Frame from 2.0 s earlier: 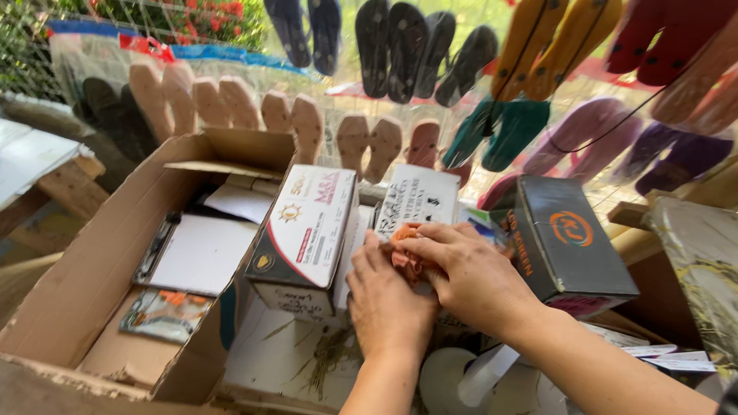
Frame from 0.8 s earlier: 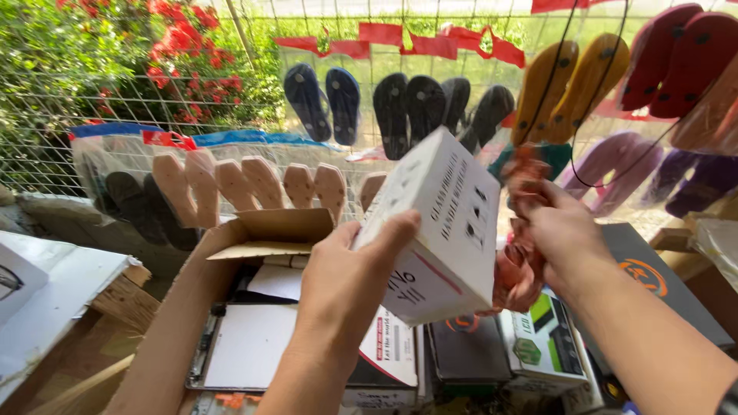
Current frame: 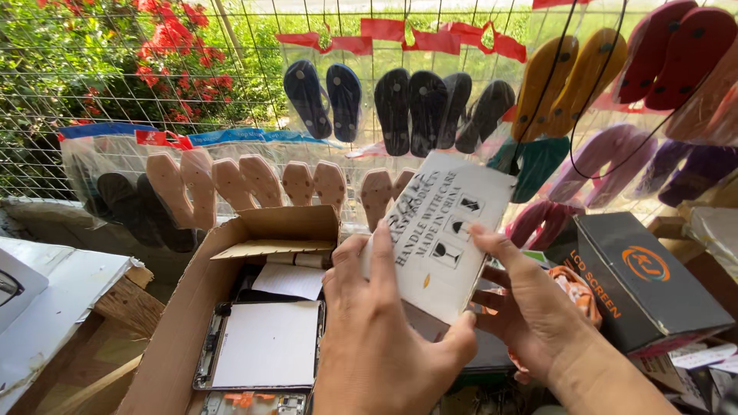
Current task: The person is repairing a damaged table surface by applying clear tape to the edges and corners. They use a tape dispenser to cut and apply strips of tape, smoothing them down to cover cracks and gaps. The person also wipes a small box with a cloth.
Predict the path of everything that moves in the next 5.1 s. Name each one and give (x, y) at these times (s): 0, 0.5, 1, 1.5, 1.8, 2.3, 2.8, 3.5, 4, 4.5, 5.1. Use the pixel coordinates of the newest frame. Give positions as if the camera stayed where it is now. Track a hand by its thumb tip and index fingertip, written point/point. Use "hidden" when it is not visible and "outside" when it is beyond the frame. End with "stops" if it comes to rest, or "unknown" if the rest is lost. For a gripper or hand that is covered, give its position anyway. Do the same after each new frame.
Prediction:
white cardboard box labeled Vivo Y11: (444, 240) (457, 246) (461, 242) (446, 267) (446, 266) (450, 239) (437, 249) (443, 297) (429, 297) (435, 260) (446, 267)
orange patterned cloth: (571, 297) (571, 297) (571, 297) (571, 297) (571, 297) (571, 297) (571, 297) (556, 343) (571, 283) (510, 242) (554, 273)
left hand: (468, 318)/(375, 227) (467, 305)/(421, 260) (448, 266)/(430, 198) (404, 234)/(423, 190) (413, 229)/(423, 191) (456, 286)/(436, 226) (466, 297)/(447, 238) (477, 277)/(439, 233) (458, 275)/(428, 246) (466, 367)/(397, 239) (459, 354)/(392, 242)
right hand: (489, 228)/(464, 240) (484, 255)/(468, 266) (483, 270)/(470, 259) (488, 287)/(476, 258) (485, 284)/(474, 256) (475, 261)/(450, 267) (479, 273)/(464, 263) (555, 348)/(537, 315) (559, 255)/(547, 232) (503, 260)/(487, 218) (586, 225)/(560, 210)

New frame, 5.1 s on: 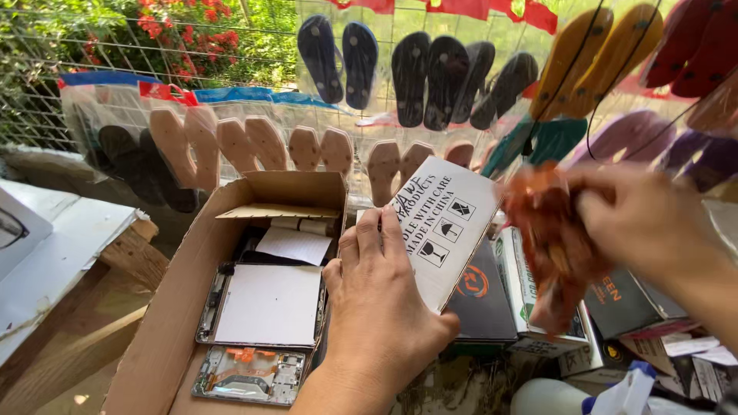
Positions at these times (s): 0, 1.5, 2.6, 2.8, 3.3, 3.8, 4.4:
white cardboard box labeled Vivo Y11: (436, 234) (419, 238) (426, 275) (442, 288) (434, 305) (442, 279) (503, 224)
orange patterned cloth: (551, 242) (511, 298) (484, 302) (496, 260) (404, 230) (492, 312) (707, 173)
left hand: (443, 321)/(381, 205) (386, 317)/(389, 236) (472, 349)/(470, 295) (456, 350)/(443, 306) (449, 358)/(437, 316) (488, 361)/(432, 281) (466, 182)/(478, 205)
right hand: (583, 198)/(558, 181) (557, 272)/(542, 248) (510, 271)/(500, 259) (513, 236)/(532, 204) (408, 261)/(404, 228) (496, 283)/(479, 280) (651, 170)/(619, 161)

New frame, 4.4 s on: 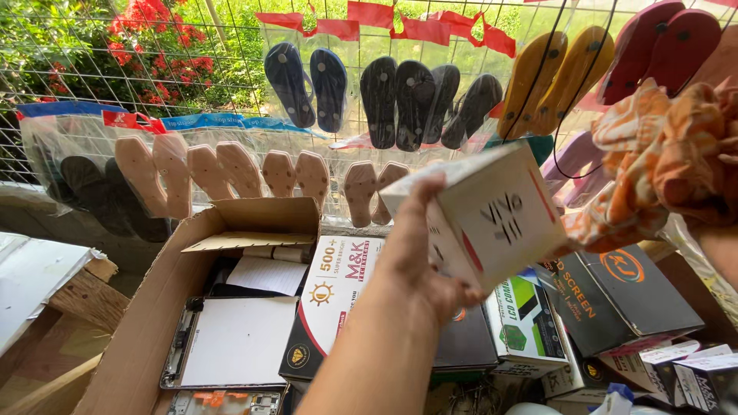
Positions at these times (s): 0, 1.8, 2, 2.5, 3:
white cardboard box labeled Vivo Y11: (479, 219) (560, 214) (494, 192) (444, 164) (734, 191)
orange patterned cloth: (652, 167) hidden (513, 293) (529, 236) (418, 256)
left hand: (442, 179)/(457, 201) (485, 177)/(507, 212) (449, 159)/(474, 213) (393, 121)/(433, 148) (673, 128)/(672, 168)
right hand: (614, 166)/(586, 158) (571, 228)/(540, 219) (580, 256)/(556, 239) (567, 207)/(535, 212) outside

